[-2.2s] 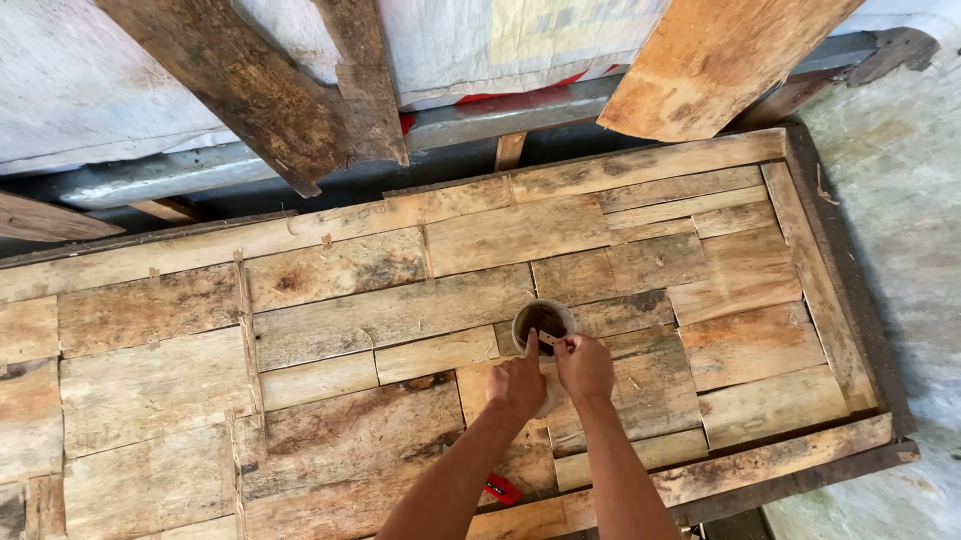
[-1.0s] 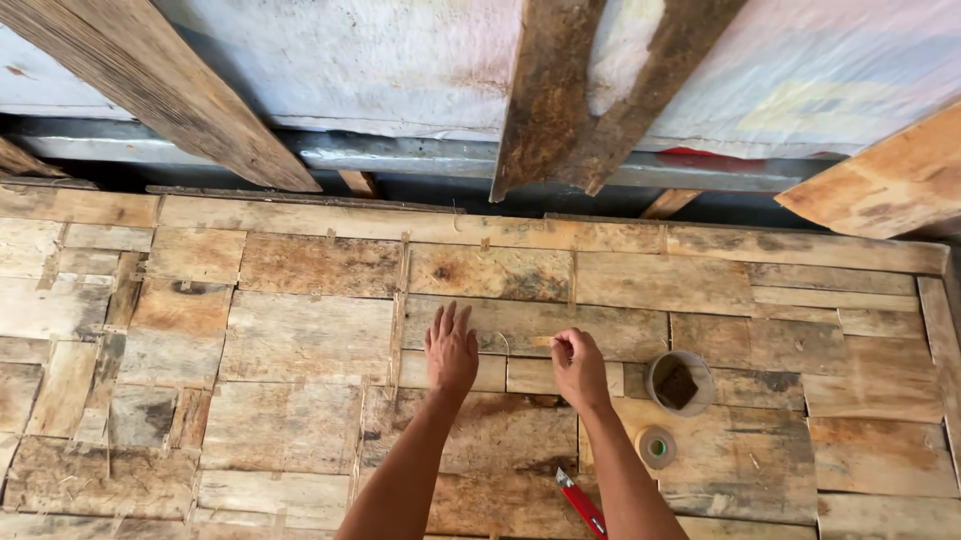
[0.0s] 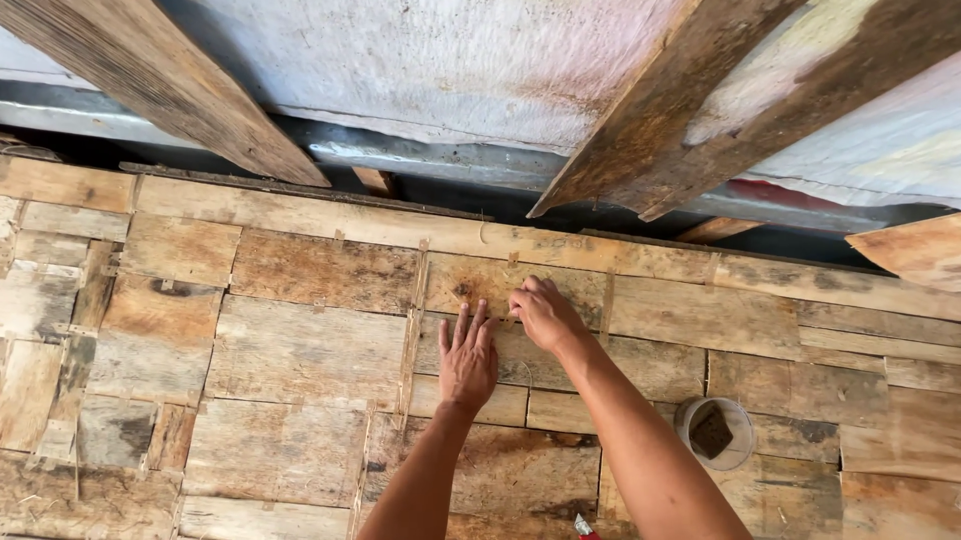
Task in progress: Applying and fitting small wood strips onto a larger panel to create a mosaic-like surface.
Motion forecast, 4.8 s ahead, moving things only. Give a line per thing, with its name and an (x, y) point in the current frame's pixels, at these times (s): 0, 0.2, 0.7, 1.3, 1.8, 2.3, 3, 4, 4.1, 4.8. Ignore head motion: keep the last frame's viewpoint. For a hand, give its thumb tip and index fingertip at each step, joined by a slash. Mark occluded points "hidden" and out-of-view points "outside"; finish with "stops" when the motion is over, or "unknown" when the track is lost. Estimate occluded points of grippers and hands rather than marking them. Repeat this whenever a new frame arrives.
right hand: (515, 311)/(522, 316) (515, 311)/(516, 312) (514, 309)/(518, 313) (511, 310)/(516, 312) (512, 307)/(519, 311) (513, 309)/(518, 313) (515, 313)/(518, 311) (505, 310)/(533, 307) (505, 310)/(534, 307) (497, 323)/(532, 303)

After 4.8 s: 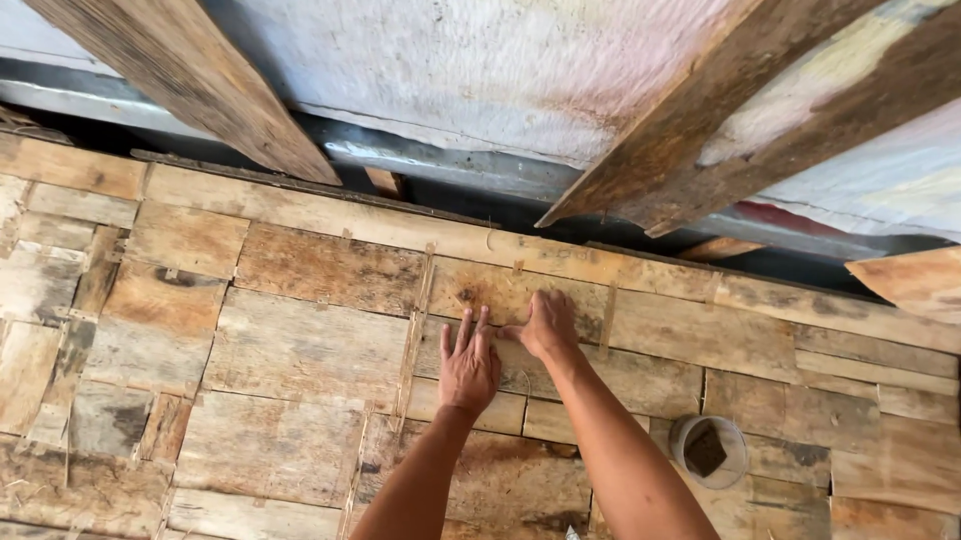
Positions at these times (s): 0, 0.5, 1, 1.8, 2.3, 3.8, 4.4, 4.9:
thin straight wood sliver: hidden hidden hidden hidden hidden (413, 348) (414, 344) (461, 339)
left hand: (492, 350)/(489, 320) (491, 350)/(490, 328) (493, 350)/(490, 327) (491, 354)/(488, 330) (492, 354)/(487, 327) (493, 348)/(489, 342) (434, 364)/(411, 351) (444, 361)/(443, 362)
right hand: (497, 335)/(533, 316) (498, 336)/(534, 316) (499, 330)/(534, 315) (506, 319)/(534, 319) (502, 325)/(536, 320) (517, 332)/(532, 323) (525, 390)/(535, 389) (525, 376)/(530, 373)

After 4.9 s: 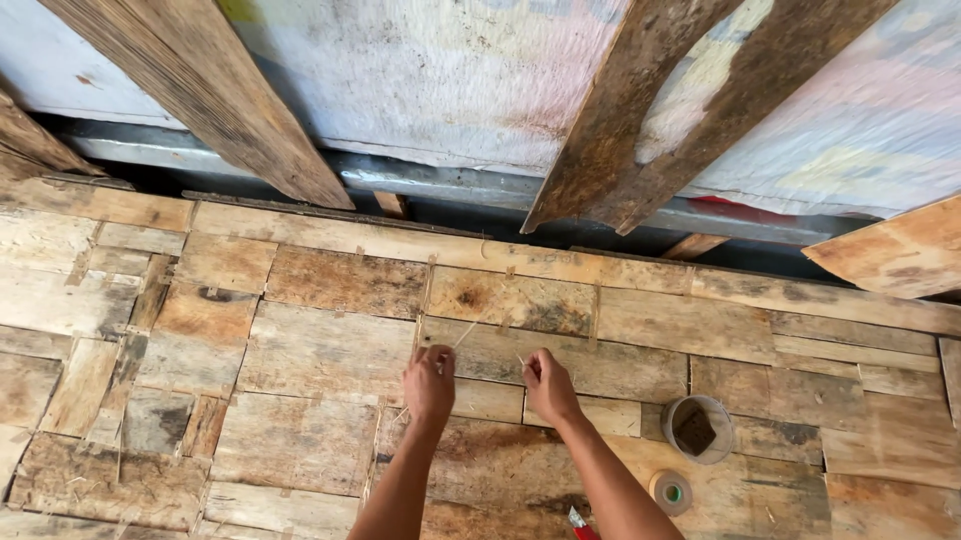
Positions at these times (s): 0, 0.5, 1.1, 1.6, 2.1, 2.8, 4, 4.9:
clear plastic cup with brown sponge: (698, 429) (698, 429) (698, 429) (698, 429) (698, 429) (698, 429) (632, 367) (639, 374)
thin straight wood sliver: (464, 334) (483, 296) (572, 237) hidden hidden hidden hidden hidden
small curled wood shaving: (521, 360) (523, 316) (569, 240) hidden hidden hidden hidden hidden
left hand: (450, 355)/(449, 357) (514, 302)/(511, 282) (487, 327)/(493, 302) (464, 330)/(462, 328) (473, 430)/(469, 427) (533, 491)/(535, 480) (525, 470)/(511, 424) (529, 472)/(518, 424)
right hand: (524, 367)/(530, 365) (537, 306)/(532, 306) (569, 248)/(569, 239) (526, 334)/(528, 337) (555, 423)/(556, 419) (663, 487)/(702, 475) (640, 390)/(647, 378) (582, 453)/(593, 433)

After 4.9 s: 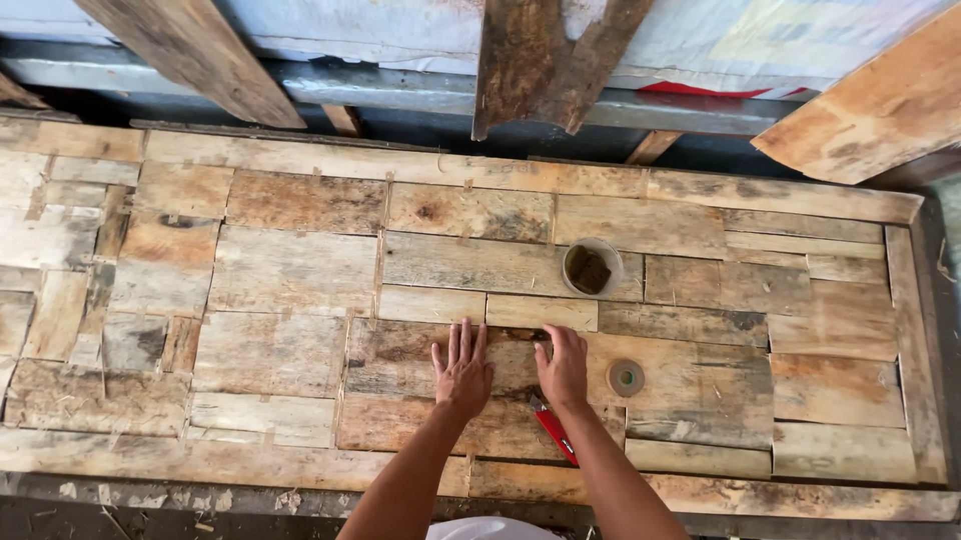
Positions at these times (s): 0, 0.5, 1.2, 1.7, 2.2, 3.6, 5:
right hand: (539, 344)/(548, 325) (530, 336)/(527, 304) (523, 333)/(520, 297) (520, 334)/(519, 294) (518, 334)/(518, 297) (537, 316)/(535, 293) (539, 351)/(546, 348)

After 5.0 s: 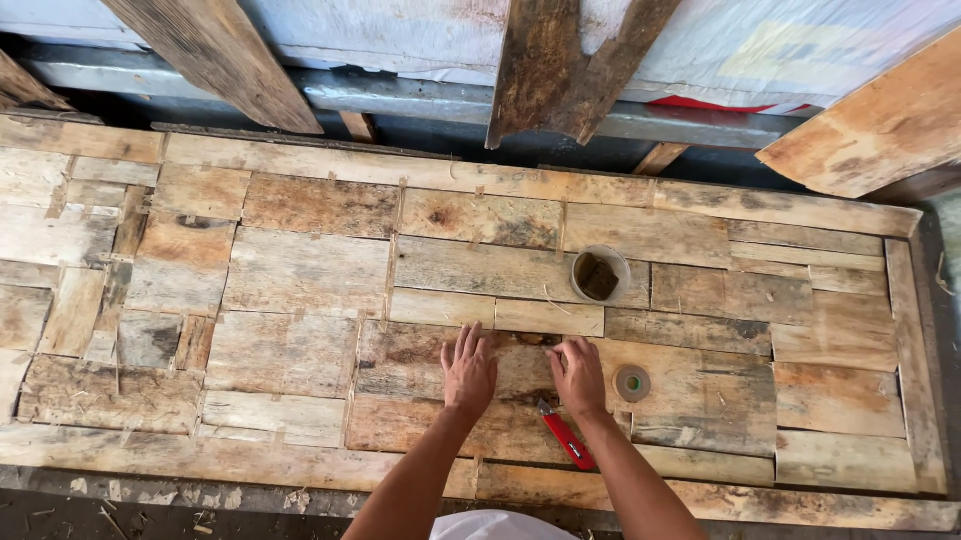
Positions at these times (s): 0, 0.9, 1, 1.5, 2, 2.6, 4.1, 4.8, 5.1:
roll of brown tape: (631, 382) (621, 379) (603, 375) (546, 391) (523, 402) (508, 394) (483, 366) (486, 386) (470, 377)
curled strip of brown tape: hidden hidden hidden hidden hidden hidden hidden (512, 416) (536, 377)
left hand: (492, 358)/(483, 335) (552, 392)/(542, 388) (561, 404)/(555, 388) (539, 414)/(530, 390) (524, 425)/(515, 406) (517, 434)/(507, 393) (501, 374)/(490, 371) (508, 401)/(487, 400) (487, 377)/(473, 393)
right hand: (550, 353)/(556, 350) (601, 374)/(624, 357) (587, 373)/(601, 359) (540, 389)/(540, 375) (530, 393)/(523, 381) (523, 393)/(516, 389) (558, 370)/(549, 343) (506, 395)/(514, 387) (544, 364)/(546, 364)

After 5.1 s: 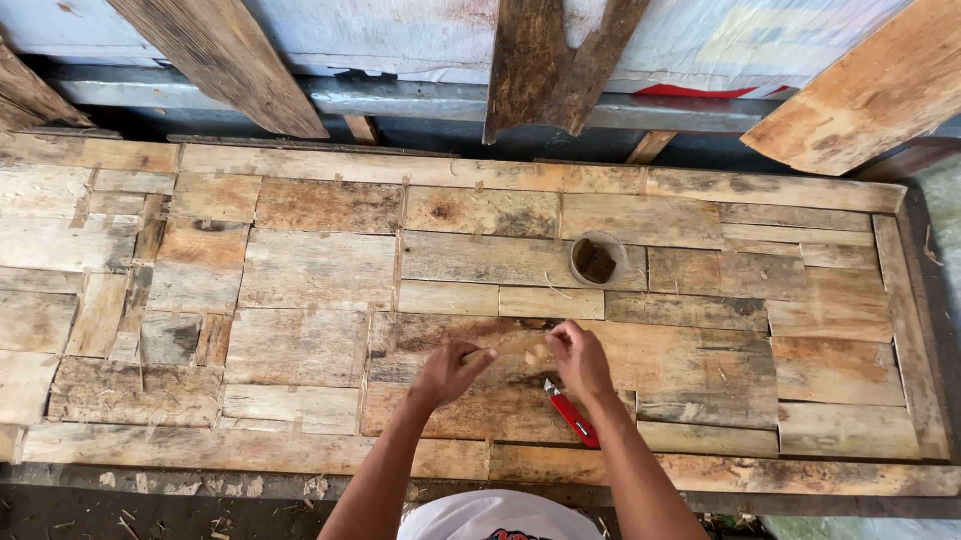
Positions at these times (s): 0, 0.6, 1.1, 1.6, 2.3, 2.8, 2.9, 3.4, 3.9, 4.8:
roll of brown tape: (475, 357) (487, 365) (498, 356) (523, 351) (566, 354) (640, 344) stops
curled strip of brown tape: (538, 354) (514, 368) (493, 379) (515, 363) (540, 343) (521, 348) (520, 347) (519, 329) stops
left hand: (491, 357)/(478, 374) (496, 357)/(477, 380) (489, 354)/(489, 352) (519, 362)/(524, 352) (546, 336)/(548, 349) (529, 350)/(524, 346) (527, 350)/(522, 343) (519, 344)/(515, 340) (510, 335)/(507, 331) (509, 333)/(506, 329)
right hand: (545, 341)/(546, 342) (493, 374)/(494, 367) (509, 354)/(503, 361) (528, 340)/(523, 339) (573, 353)/(571, 338) (648, 340)/(656, 335) (648, 337)/(655, 333) (573, 322)/(578, 315) (535, 313)/(531, 288) (527, 311)/(526, 288)

